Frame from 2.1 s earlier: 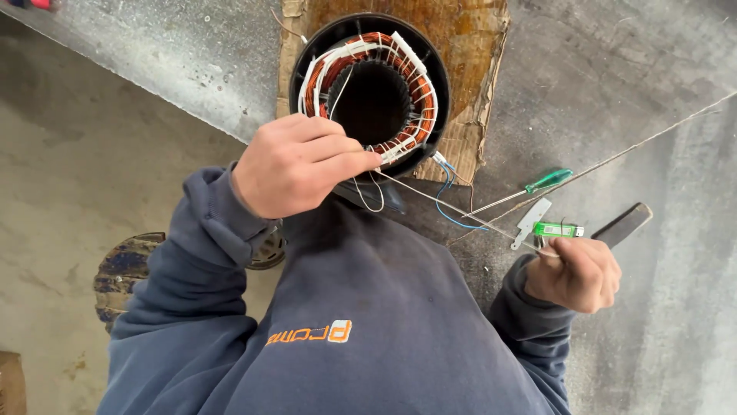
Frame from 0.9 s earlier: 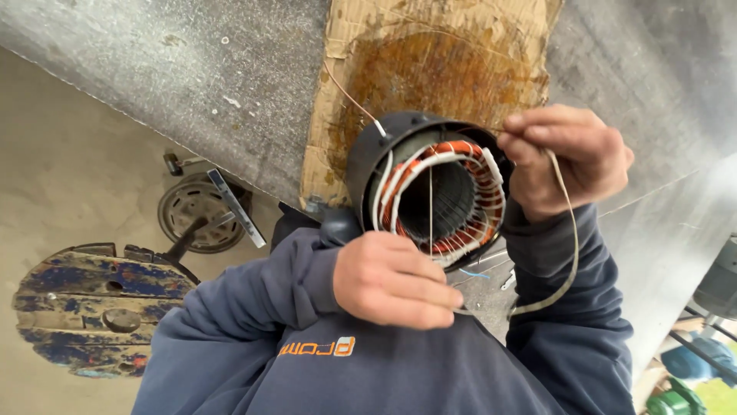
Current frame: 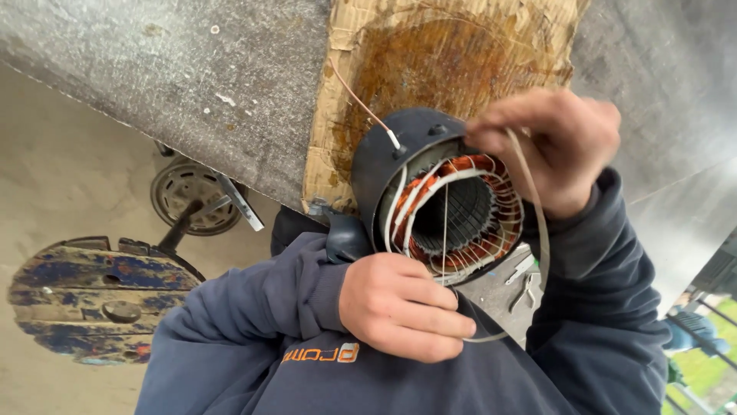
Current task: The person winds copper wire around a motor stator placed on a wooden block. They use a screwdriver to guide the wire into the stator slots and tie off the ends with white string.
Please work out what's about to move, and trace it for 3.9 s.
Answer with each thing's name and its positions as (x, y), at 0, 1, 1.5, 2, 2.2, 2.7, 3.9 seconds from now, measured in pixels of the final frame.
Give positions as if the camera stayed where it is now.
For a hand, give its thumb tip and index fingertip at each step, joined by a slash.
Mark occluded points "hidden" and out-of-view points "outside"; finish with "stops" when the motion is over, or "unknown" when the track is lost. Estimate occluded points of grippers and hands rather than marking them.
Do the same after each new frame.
white lacing string: (541, 271) (413, 189) (460, 259) (467, 294) (479, 334) (501, 330) (414, 302)
copper wire needle: (470, 136) (441, 246) (514, 374) (532, 406) outside outside (443, 377)
left hand: (442, 334)/(451, 339) (381, 141)/(390, 149) (381, 146)/(382, 121) (427, 207)/(436, 189) (429, 208)/(437, 193) (430, 194)/(428, 184) outside/(441, 413)
right hand: (481, 134)/(495, 123) (472, 277)/(476, 282) (538, 397)/(533, 393) outside outside outside (432, 386)/(439, 370)

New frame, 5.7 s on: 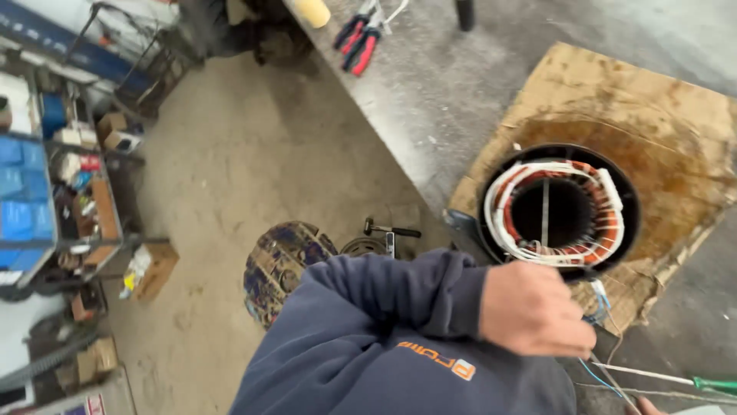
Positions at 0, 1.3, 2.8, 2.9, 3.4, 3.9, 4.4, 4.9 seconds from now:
white lacing string: (545, 219) (629, 274) (628, 233) (605, 236) (552, 231) (502, 114) (537, 190) (597, 272)
copper wire needle: hidden hidden (576, 158) (572, 147) (550, 164) (541, 170) (586, 327) (664, 355)
left hand: (579, 358)/(576, 342) (573, 258)/(584, 251) (547, 284)/(579, 281) (548, 285)/(580, 283) (550, 277)/(565, 274) (509, 172)/(509, 161) (484, 157)/(492, 153) (504, 180)/(509, 152)

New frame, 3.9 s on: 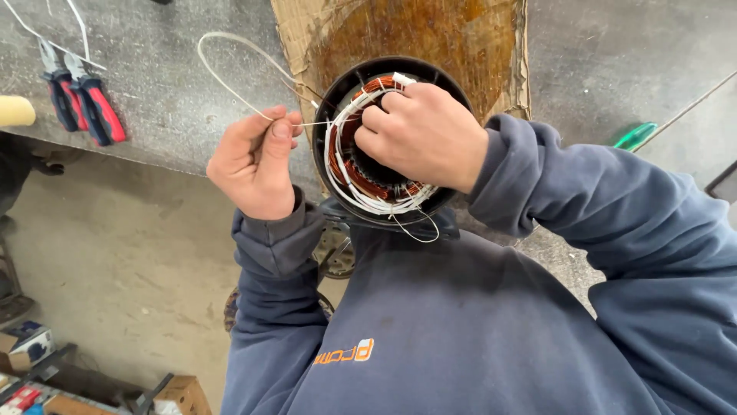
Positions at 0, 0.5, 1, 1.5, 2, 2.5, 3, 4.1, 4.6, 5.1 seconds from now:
white lacing string: (219, 75) (316, 121) (415, 155) (436, 170) (447, 175) (422, 168) (411, 159) (361, 131) (332, 113) (328, 116)
copper wire needle: (311, 96) (440, 210) (498, 191) (547, 234) (584, 257) (569, 257) (557, 242) hidden hidden hidden
left hand: (283, 123)/(275, 112) (265, 120)/(271, 109) (295, 128)/(284, 96) (333, 112)/(326, 104) (331, 114)/(326, 107) (320, 129)/(317, 112) (312, 152)/(277, 98) (331, 151)/(286, 99) (323, 142)/(293, 96) (336, 155)/(297, 97)
right hand: (380, 139)/(386, 136) (483, 241)/(489, 214) (580, 243)/(561, 241) (642, 292)/(628, 287) (701, 356)/outside (688, 346)/(723, 374) (699, 330)/(725, 357) (402, 144)/(396, 117) (337, 124)/(362, 125) (337, 125)/(370, 134)

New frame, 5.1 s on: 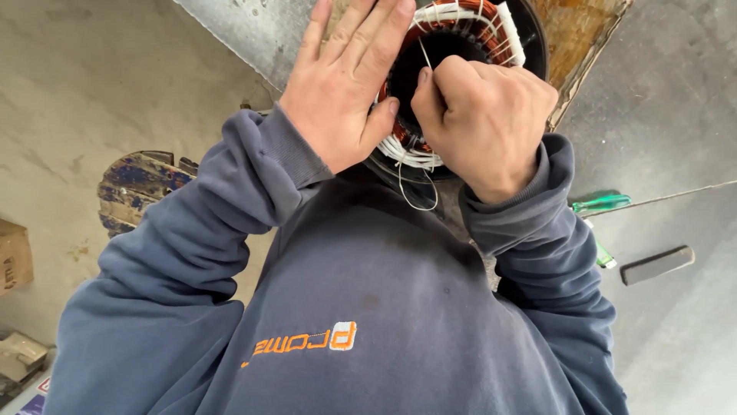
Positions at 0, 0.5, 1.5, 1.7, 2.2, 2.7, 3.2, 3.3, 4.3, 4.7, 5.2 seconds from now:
white lacing string: (425, 55) (420, 59) (414, 62) (421, 96) (416, 125) (437, 182) (428, 173) (430, 172) (447, 75) (425, 30) (442, 16)
copper wire needle: hidden hidden hidden hidden hidden (524, 231) (526, 198) (528, 193) outside outside outside
left hand: (390, 101)/(404, 2) (395, 56)/(399, 22) unknown
right hand: (428, 72)/(459, 109) (425, 75)/(449, 102) (416, 81)/(450, 108) (431, 144)/(464, 174) (423, 200)/(447, 218) (510, 232)/(519, 217) (563, 161)/(566, 153) (563, 135)/(573, 130) outside outside outside

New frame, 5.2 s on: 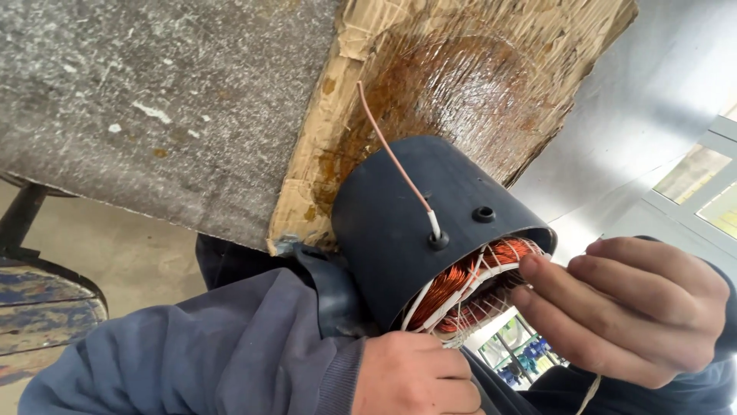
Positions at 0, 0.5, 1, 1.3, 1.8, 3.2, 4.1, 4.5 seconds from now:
white lacing string: (591, 392) (593, 392) (482, 294) (465, 304) (465, 333) (551, 281) (601, 373) (584, 370)
copper wire needle: (512, 272) (503, 274) (548, 284) (544, 305) (494, 291) (546, 266) (597, 408) outside
left hand: outside/(450, 411) (449, 411)/(448, 403) (449, 402)/(462, 400) (443, 403)/(456, 399) (443, 409)/(458, 402) (557, 414)/(525, 340) (547, 322)/(573, 273) (531, 282)/(549, 285)
right hand: (544, 291)/(521, 281) (543, 294)/(516, 283) (579, 317)/(566, 300) (576, 326)/(594, 326) (522, 316)/(518, 300) (547, 304)/(545, 288) outside outside

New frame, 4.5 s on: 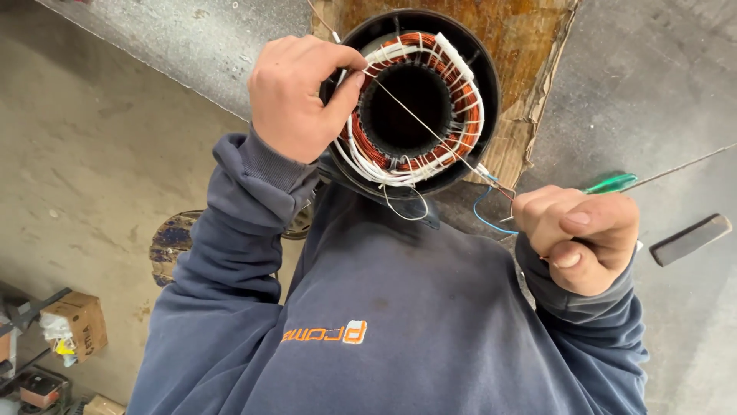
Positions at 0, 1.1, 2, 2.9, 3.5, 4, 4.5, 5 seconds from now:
white lacing string: (420, 121) (444, 130) (390, 108) (382, 119) (377, 105) (442, 161) (384, 112) (399, 126)
copper wire needle: (507, 193) (523, 201) (497, 189) (446, 204) (451, 182) (517, 153) (430, 89) (387, 67)
left hand: (357, 77)/(355, 66) (363, 69)/(386, 28) (468, 188)/(475, 170) (429, 209)/(422, 207) (436, 193)/(434, 194) (410, 161)/(414, 141) (396, 159)/(412, 131) (395, 161)/(395, 150)
right hand: (564, 258)/(574, 221) (575, 269)/(599, 250) (599, 244)/(598, 228) (523, 197)/(511, 191) (469, 168)/(469, 179) (527, 112)/(521, 138) (416, 85)/(417, 75) (389, 77)/(387, 67)

